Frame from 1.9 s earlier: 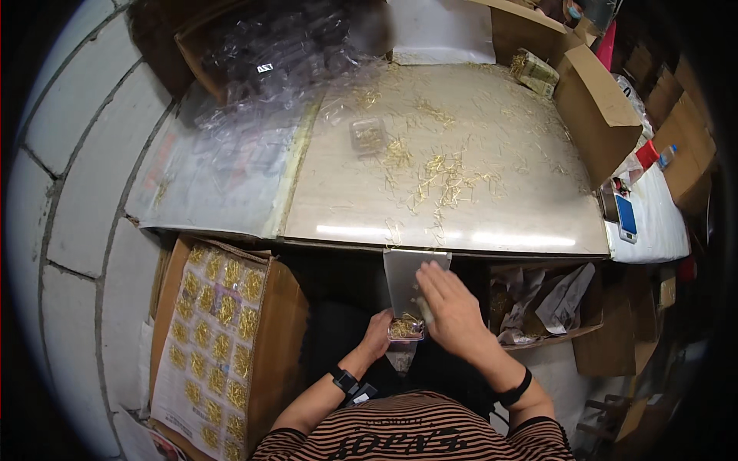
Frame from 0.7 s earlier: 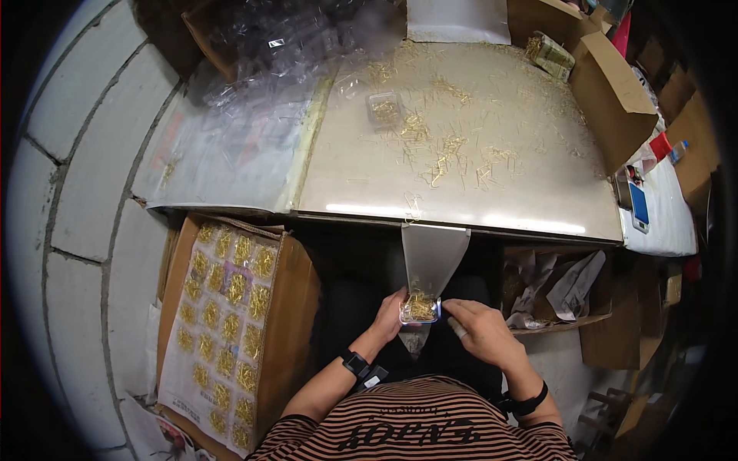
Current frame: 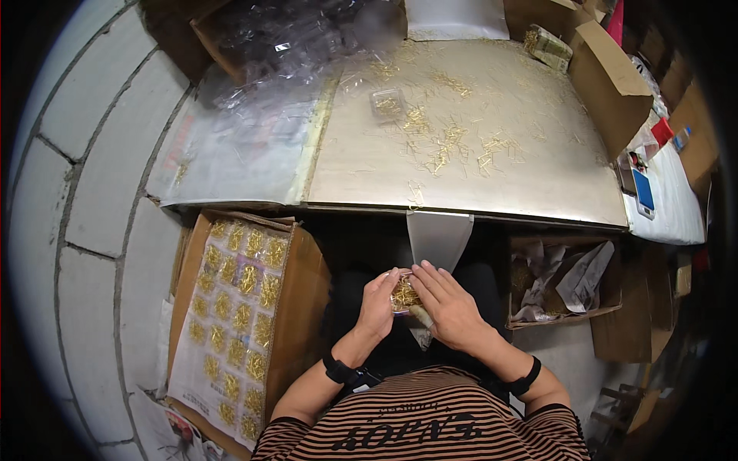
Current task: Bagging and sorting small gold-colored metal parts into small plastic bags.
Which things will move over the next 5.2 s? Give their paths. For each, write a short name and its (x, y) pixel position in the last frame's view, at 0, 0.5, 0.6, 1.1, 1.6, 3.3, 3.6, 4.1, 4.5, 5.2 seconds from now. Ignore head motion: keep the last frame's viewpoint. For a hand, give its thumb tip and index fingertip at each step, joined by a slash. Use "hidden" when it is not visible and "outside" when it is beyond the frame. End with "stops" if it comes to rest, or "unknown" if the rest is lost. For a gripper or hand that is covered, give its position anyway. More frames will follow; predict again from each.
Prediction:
clear plastic box of gold pins: (405, 293) (407, 286) (405, 290) (399, 288) (374, 298) hidden hidden hidden (206, 393) (206, 393)
clear plastic box of gold pins: (387, 105) (387, 105) (387, 105) (387, 105) (387, 105) (387, 105) (385, 109) (365, 126) (342, 147) (331, 149)
empty clear plastic box: (387, 108) (387, 108) (387, 108) (387, 108) (387, 108) (387, 108) (386, 112) (365, 129) (341, 151) (330, 153)
left hand: (396, 271)/(412, 274) (392, 270)/(408, 268) (395, 270)/(410, 267) (390, 272)/(402, 269) (359, 276)/(379, 274) (275, 234)/(282, 229) (379, 96)/(374, 96) (347, 128)/(342, 119) (331, 154)/(316, 141) (329, 151)/(320, 140)
right hand: (418, 311)/(415, 276) (440, 295)/(440, 259) (422, 313)/(414, 281) (420, 312)/(413, 281) (385, 326)/(368, 295) (482, 222)/(481, 197) (568, 209)/(575, 195) (445, 133)/(439, 120) (358, 139)/(360, 137) (350, 142)/(349, 138)

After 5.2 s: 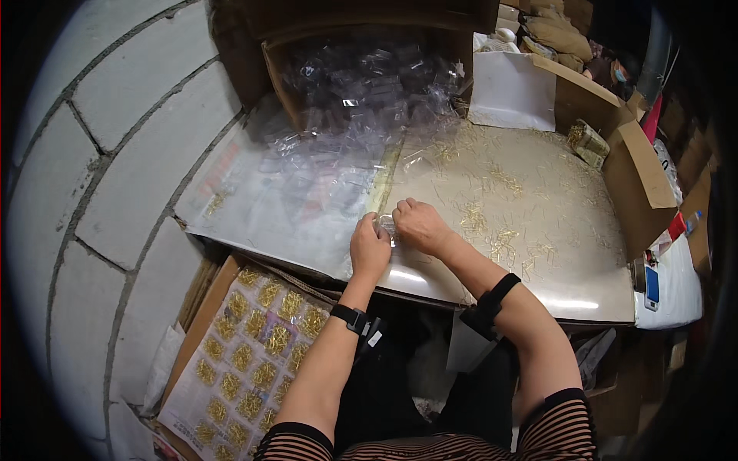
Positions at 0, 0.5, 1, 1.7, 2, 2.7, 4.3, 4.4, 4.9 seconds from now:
clear plastic box of gold pins: (386, 229) (399, 225) (397, 214) (402, 202) (420, 206) (440, 363) (434, 389) (436, 388) (423, 376)
empty clear plastic box: (384, 233) (399, 230) (395, 217) (392, 204) (410, 212) stops
left hand: (381, 228)/(374, 214) (387, 220)/(383, 211) (389, 217)/(384, 210) (390, 207)/(379, 203) (388, 210)/(375, 196) (422, 345)/(434, 339) (425, 366)/(437, 375) (427, 365)/(438, 374) (412, 363)/(421, 360)
right hand: (404, 225)/(404, 220) (413, 214)/(413, 213) (415, 212)/(413, 207) (412, 191)/(405, 186) (431, 201)/(436, 199) (463, 340)/(467, 320) (457, 399)/(462, 372) (447, 401)/(457, 368) (449, 365)/(450, 333)

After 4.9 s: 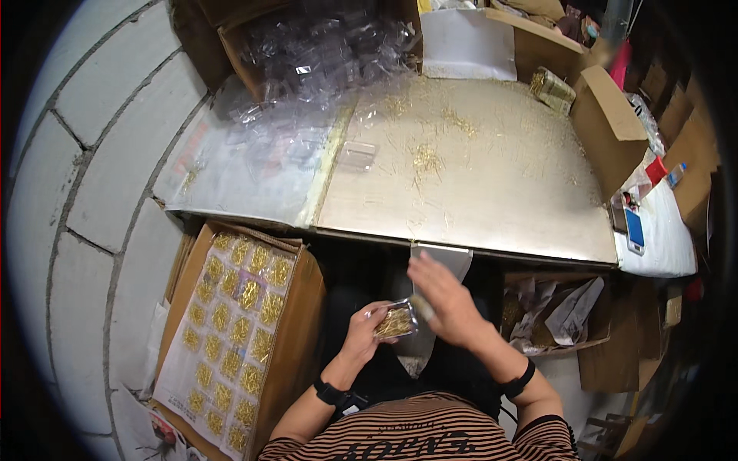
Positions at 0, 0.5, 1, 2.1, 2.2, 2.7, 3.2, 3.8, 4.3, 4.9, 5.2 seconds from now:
clear plastic box of gold pins: (394, 320) (409, 325) (427, 326) (422, 335) (424, 333) (420, 334) (417, 329) (417, 331) (419, 330) (413, 329) (413, 330)
pile of loose gold pins: (423, 157) (443, 193) (427, 324) (420, 335) (420, 332) hidden hidden (412, 331) stops
left hand: (383, 308)/(393, 306) (396, 305)/(412, 311) (415, 304)/(430, 306) (415, 304)/(430, 312) (414, 302)/(429, 310) (412, 309)/(425, 302) (404, 298)/(420, 300) (406, 302)/(423, 301) (409, 306)/(425, 305) (386, 289)/(427, 290) (384, 295)/(426, 298)
right hand: (415, 303)/(411, 269) (447, 219)/(449, 199) (444, 282)/(455, 252) (430, 347)/(427, 314) (424, 351)/(425, 315) (427, 335)/(422, 300) (427, 331)/(413, 302) (432, 336)/(411, 310) (441, 334)/(417, 310) (395, 346)/(404, 297) (402, 320)/(405, 272)

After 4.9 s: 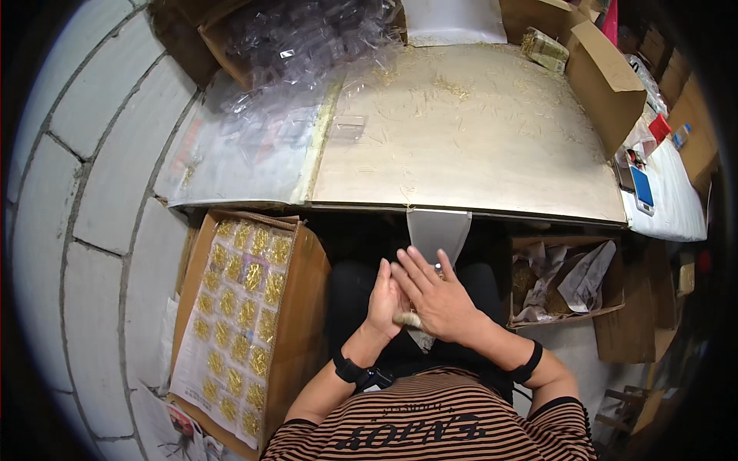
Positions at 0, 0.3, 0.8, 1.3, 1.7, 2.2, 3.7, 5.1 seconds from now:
clear plastic box of gold pins: (414, 297) (412, 298) (413, 295) (425, 290) (432, 293) (419, 284) (424, 287) (415, 289)
pile of loose gold pins: (416, 297) (416, 297) (414, 297) (424, 291) (431, 294) (419, 284) (424, 287) (408, 293)
left hand: (382, 258)/(425, 256) (381, 264)/(423, 263) (385, 263)/(424, 264) (415, 274)/(425, 271) (427, 280)/(433, 274) (414, 276)/(416, 266) (419, 301)/(416, 270) (394, 273)/(413, 271)
right hand: (395, 315)/(400, 264) (399, 287)/(397, 237) (405, 284)/(396, 246) (446, 278)/(442, 259) (450, 280)/(446, 270) (445, 279)/(441, 284) (448, 289)/(449, 289) (423, 315)/(413, 285)

